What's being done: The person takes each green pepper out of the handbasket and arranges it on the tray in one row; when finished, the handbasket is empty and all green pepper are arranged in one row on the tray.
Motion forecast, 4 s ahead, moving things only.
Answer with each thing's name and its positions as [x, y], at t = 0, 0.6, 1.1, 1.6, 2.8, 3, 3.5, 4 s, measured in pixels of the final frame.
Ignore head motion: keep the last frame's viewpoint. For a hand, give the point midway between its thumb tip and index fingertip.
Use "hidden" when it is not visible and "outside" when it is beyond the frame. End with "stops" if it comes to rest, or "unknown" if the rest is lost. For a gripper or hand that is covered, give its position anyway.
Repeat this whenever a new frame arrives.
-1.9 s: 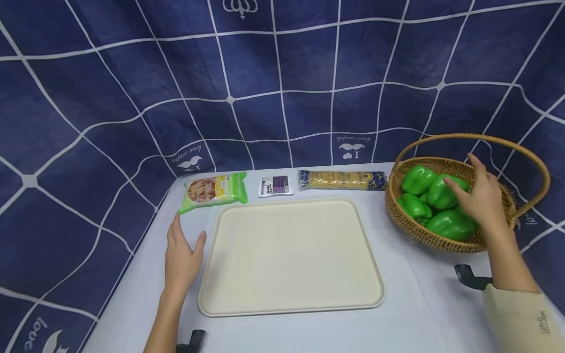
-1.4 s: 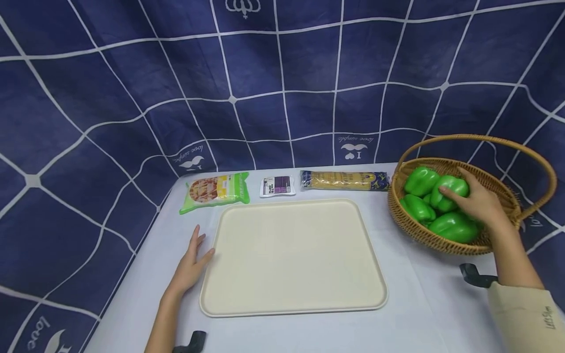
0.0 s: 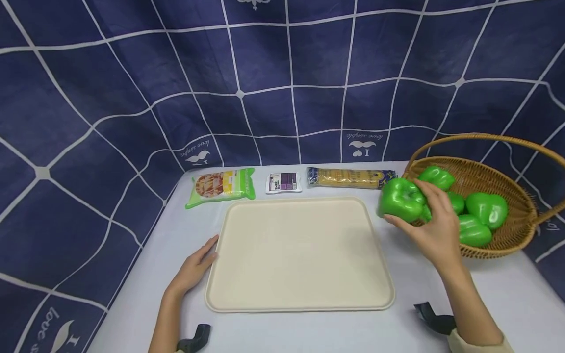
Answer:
green bell pepper: [402, 201] [283, 193] [266, 206] [230, 213] [226, 219] stops
right hand: [402, 201] [277, 191] [259, 206] [224, 213] [236, 206] [269, 198] [407, 182] [459, 161]

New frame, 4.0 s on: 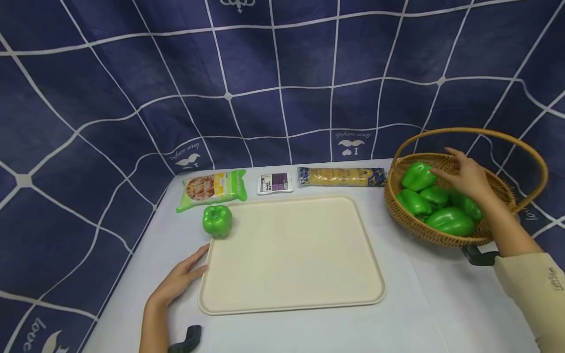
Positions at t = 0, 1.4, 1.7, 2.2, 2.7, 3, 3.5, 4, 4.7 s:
green bell pepper: [418, 176] [419, 177] [419, 178] [420, 178] [429, 177] [431, 187] [344, 211] [296, 219] [251, 215]
right hand: [442, 156] [424, 170] [423, 171] [429, 171] [435, 176] [436, 186] [347, 212] [295, 219] [247, 215]

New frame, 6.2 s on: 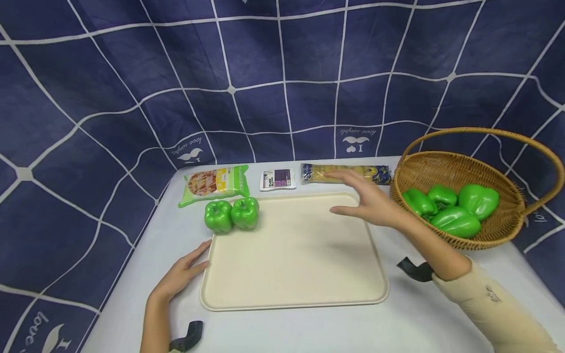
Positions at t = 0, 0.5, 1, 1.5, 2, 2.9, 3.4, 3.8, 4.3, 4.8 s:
green bell pepper: [478, 201] [478, 201] [478, 201] [474, 199] [473, 197] [467, 190] [392, 189] [341, 190] [307, 187] [285, 200]
right hand: [326, 194] [448, 167] [484, 177] [481, 181] [479, 185] [467, 185] [392, 191] [339, 193] [303, 190] [282, 201]

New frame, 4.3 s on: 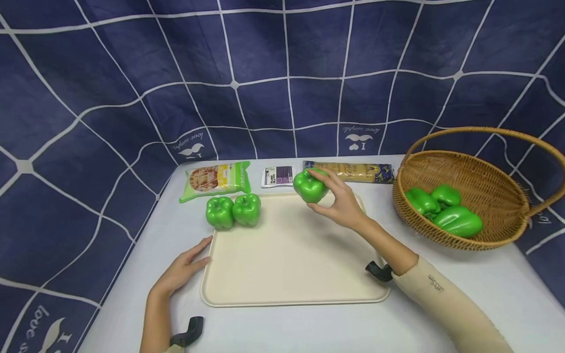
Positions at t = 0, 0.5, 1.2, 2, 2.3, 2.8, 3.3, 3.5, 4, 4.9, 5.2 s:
green bell pepper: [311, 185] [287, 197] [281, 205] [273, 207] stops
right hand: [306, 188] [284, 198] [277, 207] [272, 207] [272, 206] [299, 199] [407, 184] [450, 188] [465, 208] [464, 217] [469, 212]

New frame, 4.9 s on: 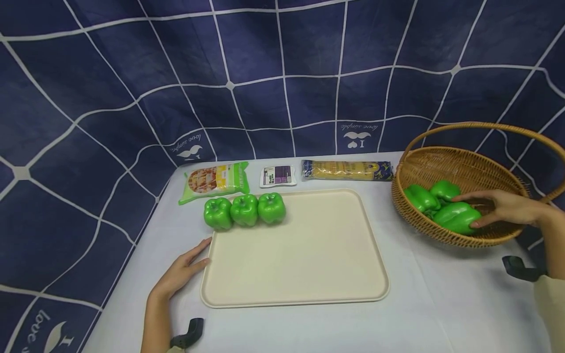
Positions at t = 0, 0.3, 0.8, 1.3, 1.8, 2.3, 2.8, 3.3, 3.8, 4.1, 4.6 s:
green bell pepper: [458, 218] [461, 214] [462, 198] [391, 195] [335, 203] [333, 211] [331, 213] [306, 207] [299, 207] stops
right hand: [464, 214] [468, 208] [468, 195] [390, 192] [325, 204] [324, 212] [327, 211] [305, 206] [298, 204] stops

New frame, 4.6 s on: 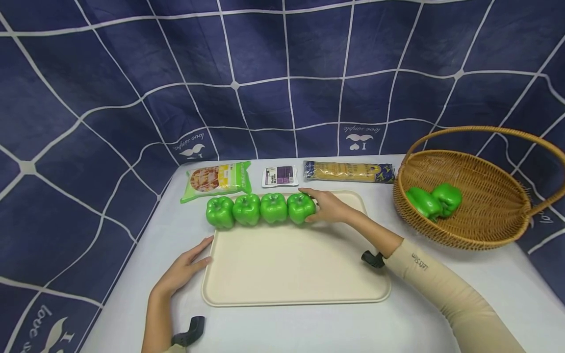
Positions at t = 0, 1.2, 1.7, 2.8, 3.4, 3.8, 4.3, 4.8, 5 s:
green bell pepper: [424, 203] [424, 203] [424, 203] [423, 202] [427, 203] [431, 198] [429, 186] [376, 196] [357, 201]
right hand: [300, 206] [362, 190] [441, 183] [428, 199] [434, 197] [442, 192] [435, 183] [372, 191] [351, 196]

